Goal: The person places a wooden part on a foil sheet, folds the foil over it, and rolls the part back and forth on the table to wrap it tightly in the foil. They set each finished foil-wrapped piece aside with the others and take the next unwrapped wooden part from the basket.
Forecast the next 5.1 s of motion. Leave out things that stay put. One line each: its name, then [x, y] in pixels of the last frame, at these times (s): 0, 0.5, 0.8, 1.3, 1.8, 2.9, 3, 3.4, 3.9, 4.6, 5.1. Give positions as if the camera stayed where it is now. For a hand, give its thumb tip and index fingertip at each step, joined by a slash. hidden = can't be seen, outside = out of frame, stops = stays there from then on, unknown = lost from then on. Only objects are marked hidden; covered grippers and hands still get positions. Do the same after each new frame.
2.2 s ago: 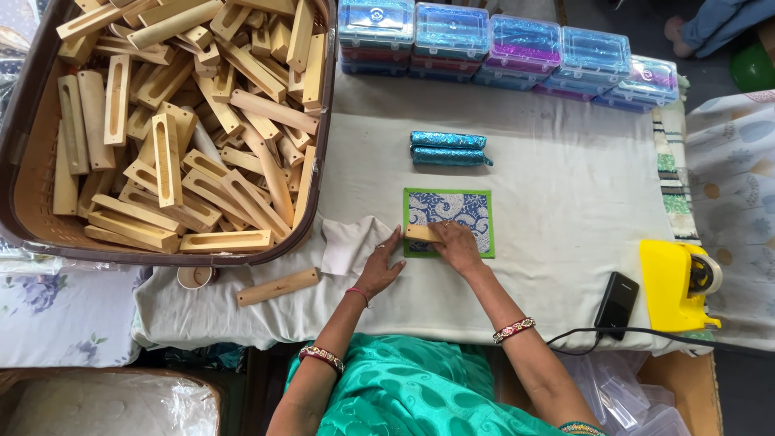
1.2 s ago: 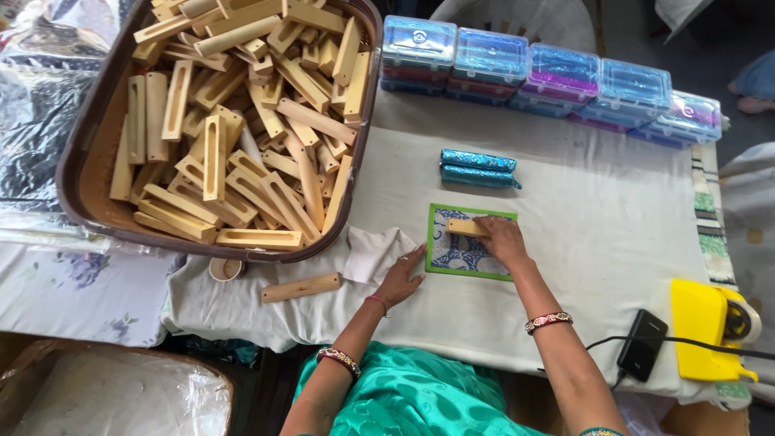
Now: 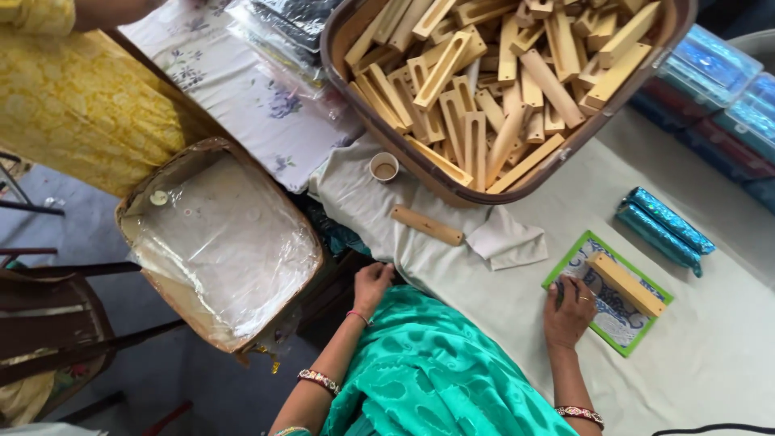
blue and silver foil sheet: hidden hidden [346, 240] [355, 265] [339, 264] [547, 319] [553, 322] [547, 324] [547, 324] [551, 311] [532, 288]
left hand: [395, 267]/[393, 278] [368, 249]/[349, 235] [377, 246]/[362, 238] [337, 249]/[334, 249] [347, 246]/[349, 238] [557, 293]/[566, 262] [559, 300]/[575, 267] [548, 302]/[545, 286] [547, 300]/[553, 280] [553, 285]/[544, 283] [554, 263]/[548, 269]
right hand: [552, 285]/[563, 276] [551, 282]/[562, 273] [552, 283]/[563, 274] [553, 280]/[562, 271] [523, 280]/[535, 271] [600, 353]/[592, 351] [600, 359]/[591, 361] [606, 373]/[599, 373] [618, 378]/[621, 377] [587, 333]/[596, 325] [510, 281]/[531, 267]

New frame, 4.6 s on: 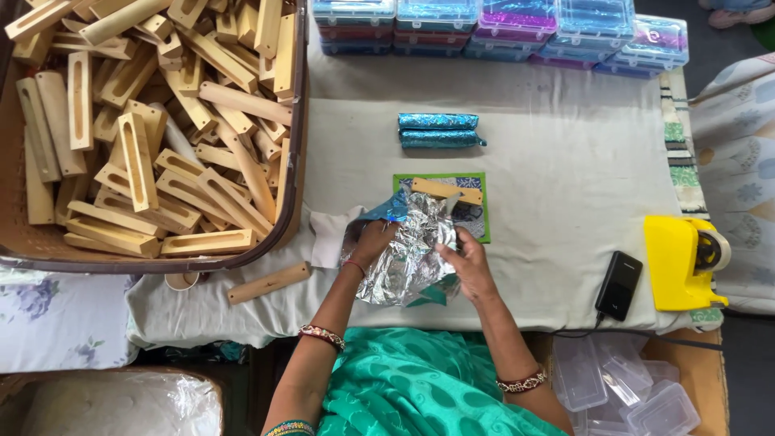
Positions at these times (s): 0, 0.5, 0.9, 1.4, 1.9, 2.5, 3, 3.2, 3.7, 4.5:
blue and silver foil sheet: [409, 248] [380, 247] [384, 247] [407, 238] [422, 248] [439, 248] [423, 237] [424, 240] [430, 245] [432, 249]
left hand: [398, 225]/[395, 226] [375, 216]/[380, 220] [373, 215]/[374, 207] [377, 227]/[378, 219] [387, 246]/[392, 241] [432, 228]/[420, 184] [406, 199]/[400, 193] [400, 202]/[395, 199] [385, 202]/[378, 213] [385, 223]/[378, 232]
right hand: [437, 247]/[439, 234] [360, 260]/[366, 232] [424, 240]/[428, 234] [448, 255]/[452, 240] [411, 257]/[416, 239] [406, 253]/[406, 237] [448, 238]/[465, 220] [468, 227]/[491, 208] [490, 223]/[488, 223] [423, 241]/[432, 215]

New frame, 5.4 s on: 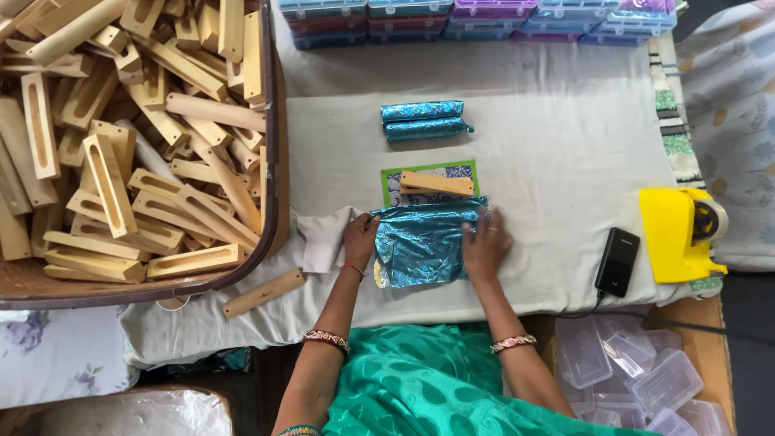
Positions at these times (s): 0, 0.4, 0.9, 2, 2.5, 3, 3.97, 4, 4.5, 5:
blue and silver foil sheet: [424, 243] [431, 241] [431, 240] [430, 240] [432, 239] [435, 239] [446, 269] [444, 269] [449, 270] [435, 264]
left hand: [379, 217]/[374, 228] [372, 212]/[377, 219] [422, 246]/[412, 216] [401, 243]/[374, 210] [403, 241]/[376, 207] [403, 241]/[376, 208] [388, 258]/[375, 231] [385, 257]/[376, 231] [403, 292]/[416, 253] [387, 227]/[395, 224]
right hand: [461, 227]/[474, 209] [400, 229]/[406, 203] [402, 233]/[407, 202] [412, 235]/[417, 207] [494, 219]/[519, 202] [494, 214]/[523, 202] [487, 245]/[488, 242] [487, 246]/[488, 243] [486, 248]/[486, 245] [486, 253]/[487, 247]

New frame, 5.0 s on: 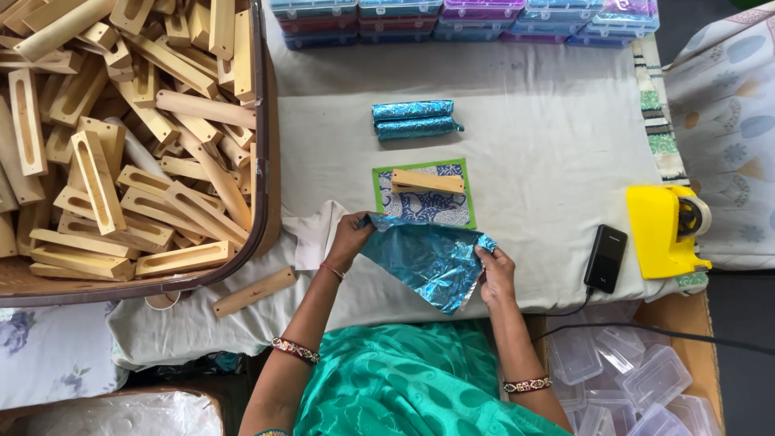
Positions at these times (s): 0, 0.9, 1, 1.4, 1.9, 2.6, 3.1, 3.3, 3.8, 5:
blue and silver foil sheet: [426, 259] [432, 262] [432, 251] [450, 218] [430, 263] stops
left hand: [378, 223]/[386, 220] [379, 241]/[381, 242] [381, 231]/[383, 231] [406, 200]/[405, 192] [392, 244]/[389, 238] [379, 250]/[373, 221] [370, 254]/[366, 233] [371, 255]/[368, 235] [386, 260]/[399, 242] [390, 248]/[396, 223]
right hand: [476, 248]/[476, 242] [485, 249]/[484, 239] [491, 244]/[490, 235] [526, 230]/[521, 218] [451, 274]/[449, 258] [394, 264]/[396, 238] [397, 258]/[404, 236] [394, 244]/[401, 221] [394, 246]/[400, 221] [398, 253]/[406, 229]

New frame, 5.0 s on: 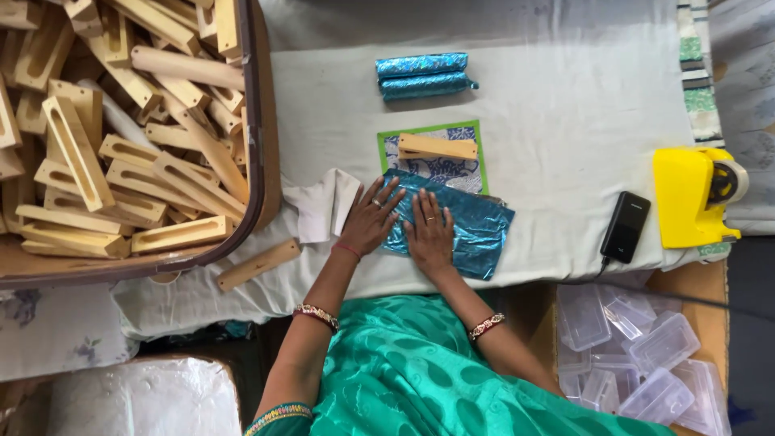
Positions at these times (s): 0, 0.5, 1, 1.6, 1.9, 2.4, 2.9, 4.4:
right hand: [406, 221]/[415, 195] [393, 261]/[386, 238] [386, 279]/[383, 251] [434, 230]/[448, 202] [488, 229]/[515, 204] [422, 225]/[432, 196] [414, 260]/[418, 240] [379, 249]/[379, 245]

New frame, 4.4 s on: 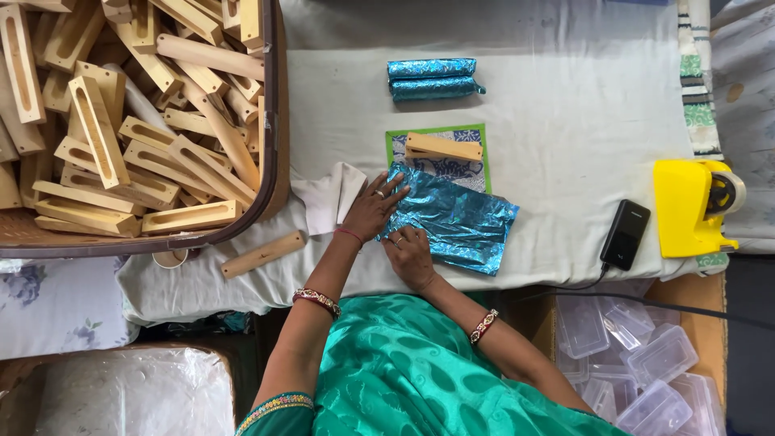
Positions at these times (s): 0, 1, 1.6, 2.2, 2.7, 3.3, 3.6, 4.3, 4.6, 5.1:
blue and silver foil sheet: [448, 219] [441, 226] [428, 227] [423, 228] [425, 226] stops
left hand: [394, 209]/[410, 188] [406, 215]/[408, 209] [399, 190]/[393, 189] [376, 178]/[382, 172] [419, 215]/[432, 192] [429, 215]/[415, 179] [426, 212]/[414, 177] [428, 214]/[412, 178] [422, 217]/[412, 182] [421, 220]/[409, 184]
right hand: [384, 246]/[384, 241] [459, 183]/[456, 185] [452, 188]/[459, 174] [421, 211]/[423, 182] [421, 210]/[422, 183] [435, 205]/[450, 168] [416, 235]/[423, 203] [434, 257]/[436, 221] [440, 263]/[438, 227] [417, 235]/[423, 209]

